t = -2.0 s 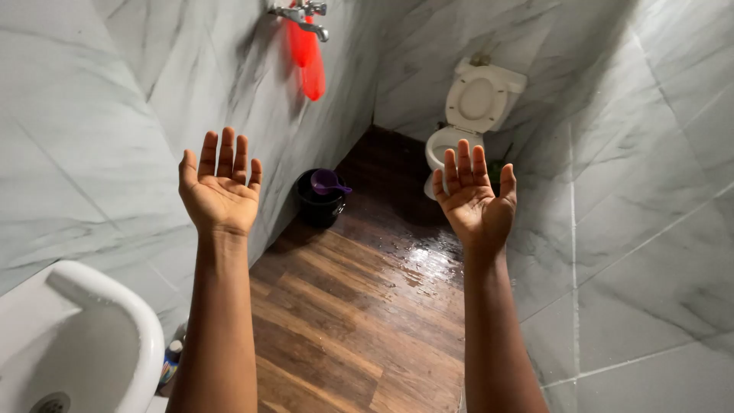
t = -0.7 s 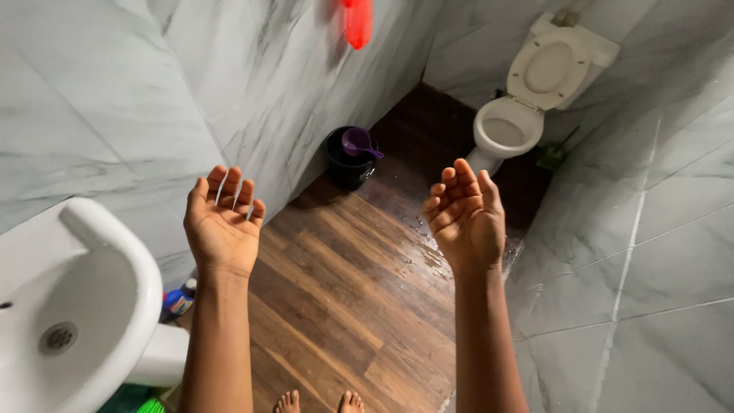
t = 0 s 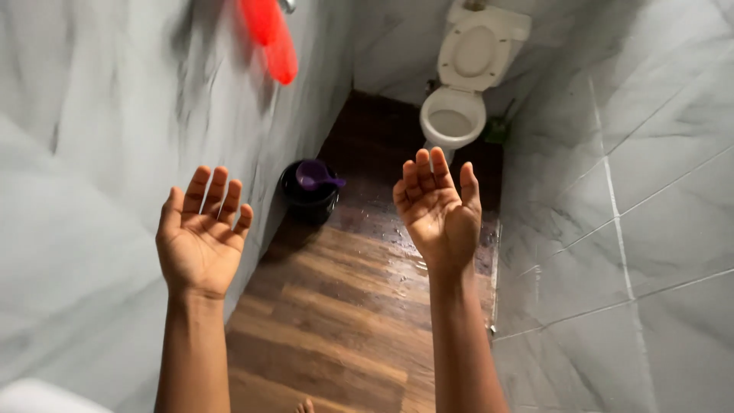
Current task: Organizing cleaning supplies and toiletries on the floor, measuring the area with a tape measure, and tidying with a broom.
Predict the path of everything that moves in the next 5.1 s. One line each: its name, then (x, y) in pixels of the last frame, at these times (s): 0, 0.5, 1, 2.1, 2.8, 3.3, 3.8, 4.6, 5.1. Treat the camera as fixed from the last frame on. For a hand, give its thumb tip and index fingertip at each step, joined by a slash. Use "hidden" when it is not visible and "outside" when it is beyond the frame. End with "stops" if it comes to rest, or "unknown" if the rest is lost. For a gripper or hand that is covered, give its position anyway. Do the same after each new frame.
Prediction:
left hand: (176, 186)/(203, 172) (237, 146)/(255, 140) (241, 87)/(254, 86) (243, 160)/(248, 163) (262, 177)/(265, 182) (256, 200)/(258, 204) (258, 189)/(258, 194) (273, 171)/(273, 176) (272, 174)/(272, 178)
right hand: (469, 164)/(440, 152) (469, 162)/(448, 153) (427, 124)/(414, 115) (341, 156)/(332, 152) (327, 158)/(320, 155) (328, 156)/(321, 153) (332, 164)/(326, 160) stops

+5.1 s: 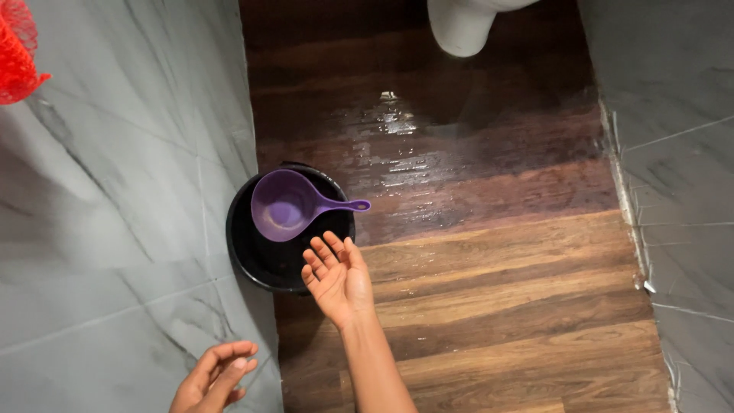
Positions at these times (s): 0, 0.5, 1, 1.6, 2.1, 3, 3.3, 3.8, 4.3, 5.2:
purple plastic water scoop: (287, 205) (287, 205) (287, 205) (287, 205) (287, 205) (287, 205) (287, 205) (287, 205) (287, 205) (292, 142)
left hand: (242, 357)/(247, 348) (240, 364)/(247, 354) (248, 359)/(253, 352) (243, 361)/(247, 354) (268, 293)/(275, 284) (250, 366)/(260, 351) (252, 406)/(264, 383) outside (272, 305)/(281, 301) (301, 315)/(307, 309)
right hand: (348, 238)/(327, 236) (348, 234)/(328, 231) (348, 231)/(328, 229) (349, 234)/(329, 233) (351, 231)/(331, 229) (338, 272)/(322, 274) (339, 292)/(325, 299) (388, 253)/(412, 281) (359, 176)/(357, 172) (341, 143)/(333, 125)

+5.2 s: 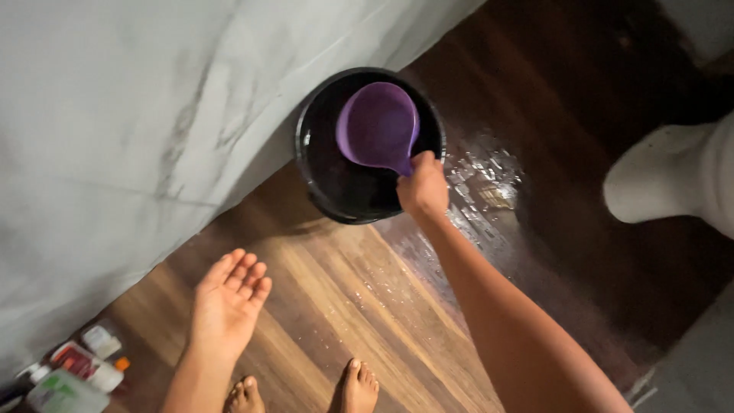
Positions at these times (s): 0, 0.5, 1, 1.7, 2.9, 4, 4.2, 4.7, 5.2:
purple plastic water scoop: (378, 126) (371, 144) (373, 289) (269, 351) (247, 318) (388, 69) (386, 74) (384, 86) (378, 85)
left hand: (230, 258)/(239, 257) (213, 322)/(224, 318) outside outside outside outside/(108, 395) (77, 373)/(125, 320) (145, 325)/(183, 289) (169, 322)/(201, 291)
right hand: (405, 179)/(417, 162) (388, 193)/(394, 192) (405, 362)/(405, 357) outside/(274, 398) outside/(239, 392) (360, 131)/(361, 138) (350, 126)/(353, 132) (351, 134)/(369, 117) (360, 140)/(367, 120)

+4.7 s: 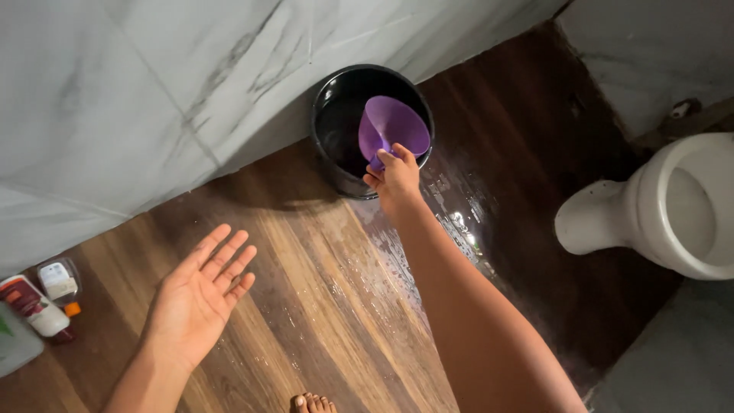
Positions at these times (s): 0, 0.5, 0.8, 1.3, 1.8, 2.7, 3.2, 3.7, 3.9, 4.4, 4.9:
purple plastic water scoop: (393, 130) (387, 128) (399, 129) (382, 121) (382, 104) (382, 104) (382, 104) (382, 104) hidden hidden hidden
left hand: (204, 244)/(228, 228) (210, 253)/(233, 238) (208, 256)/(231, 241) (205, 251)/(229, 237) (157, 289)/(187, 267) outside outside outside outside outside outside
right hand: (382, 151)/(393, 144) (384, 159)/(388, 147) (392, 173)/(389, 168) (377, 172)/(374, 173) (315, 260)/(305, 264) outside outside outside outside outside outside

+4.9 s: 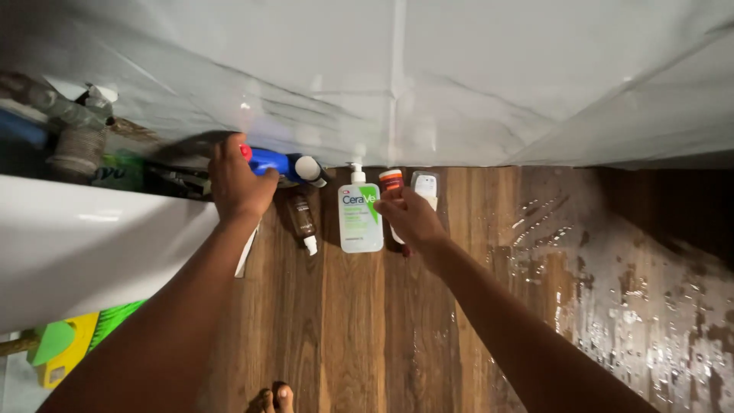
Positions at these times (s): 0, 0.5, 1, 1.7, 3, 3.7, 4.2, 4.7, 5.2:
blue cleaner bottle with red cap: (267, 162) (285, 192) (295, 206) (297, 208) (376, 295) (431, 399) outside (427, 370) (427, 370)
dark bottle with white cap: (310, 171) (310, 171) (321, 176) (336, 182) (411, 305) outside outside stops
small brown bottle with white nozzle: (303, 220) (303, 220) (291, 232) (273, 250) (342, 340) outside outside stops
CeraVe pump bottle: (360, 216) (360, 216) (360, 216) (353, 230) (434, 348) outside outside stops
red and white bottle: (393, 193) (393, 193) (393, 193) (394, 201) (478, 316) outside outside stops
clear bottle with orange cap: (425, 190) (425, 190) (425, 190) (425, 190) (425, 190) (425, 190) (425, 190) (440, 221) (437, 201)
left hand: (271, 169)/(244, 137) (300, 207)/(279, 180) (314, 234)/(271, 207) (332, 211)/(291, 223) (409, 331)/(379, 324) outside outside (448, 268)/(431, 240) (457, 246)/(461, 202)
right hand: (378, 205)/(383, 206) (355, 195)/(367, 186) (311, 194)/(290, 173) (357, 200)/(357, 178) (429, 337)/(435, 300) outside outside/(513, 376) (486, 254)/(495, 212) (456, 245)/(461, 206)

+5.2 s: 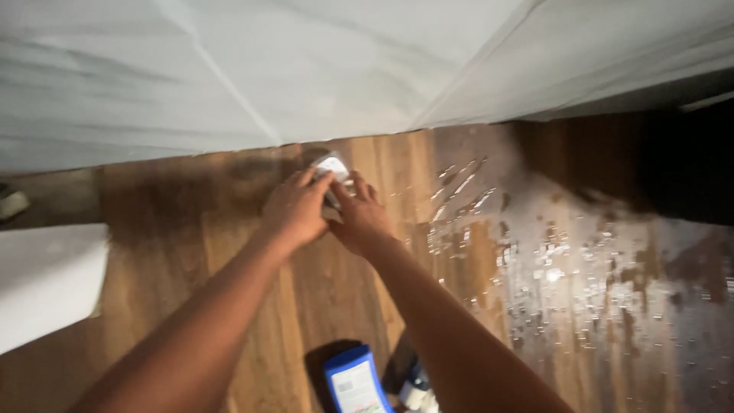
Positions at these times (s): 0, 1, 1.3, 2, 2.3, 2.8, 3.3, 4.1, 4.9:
clear bottle with orange cap: (331, 174) (380, 342) (399, 386) outside stops
left hand: (327, 224)/(328, 171) (372, 371)/(374, 329) (377, 402)/(383, 356) unknown
right hand: (327, 224)/(331, 176) (382, 381)/(377, 336) (405, 406)/(403, 363) unknown

